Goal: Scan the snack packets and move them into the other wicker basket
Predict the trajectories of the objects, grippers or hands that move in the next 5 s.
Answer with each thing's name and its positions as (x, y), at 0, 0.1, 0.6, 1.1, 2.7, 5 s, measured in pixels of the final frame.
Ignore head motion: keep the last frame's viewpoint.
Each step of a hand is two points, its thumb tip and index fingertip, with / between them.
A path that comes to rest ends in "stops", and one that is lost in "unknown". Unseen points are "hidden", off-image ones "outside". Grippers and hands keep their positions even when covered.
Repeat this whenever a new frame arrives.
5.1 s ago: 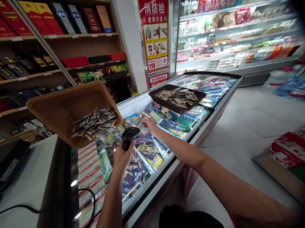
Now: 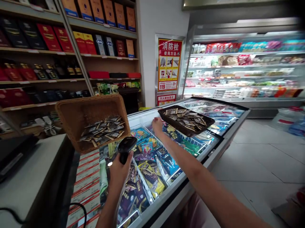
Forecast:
black handheld barcode scanner: (126, 146) (124, 146) (122, 146) (129, 145) (135, 147) (137, 148)
left hand: (132, 151)/(129, 156) (129, 151)/(127, 156) (128, 150)/(126, 156) (136, 151)/(131, 158) (140, 154)/(134, 162) (141, 155)/(136, 161)
right hand: (154, 120)/(152, 118) (132, 132)/(129, 130) (126, 136)/(122, 136) unknown

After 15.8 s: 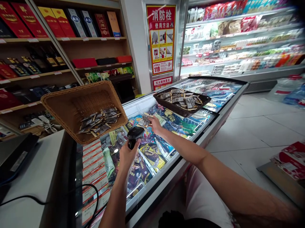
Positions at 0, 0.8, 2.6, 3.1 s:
black handheld barcode scanner: (135, 134) (130, 133) (124, 134) (109, 135)
left hand: (139, 140)/(136, 146) (135, 138)/(133, 145) (129, 138)/(127, 146) (116, 138)/(117, 143)
right hand: (147, 117)/(148, 118) (146, 120)/(147, 114) (156, 97)/(153, 95) (112, 116)/(111, 119)

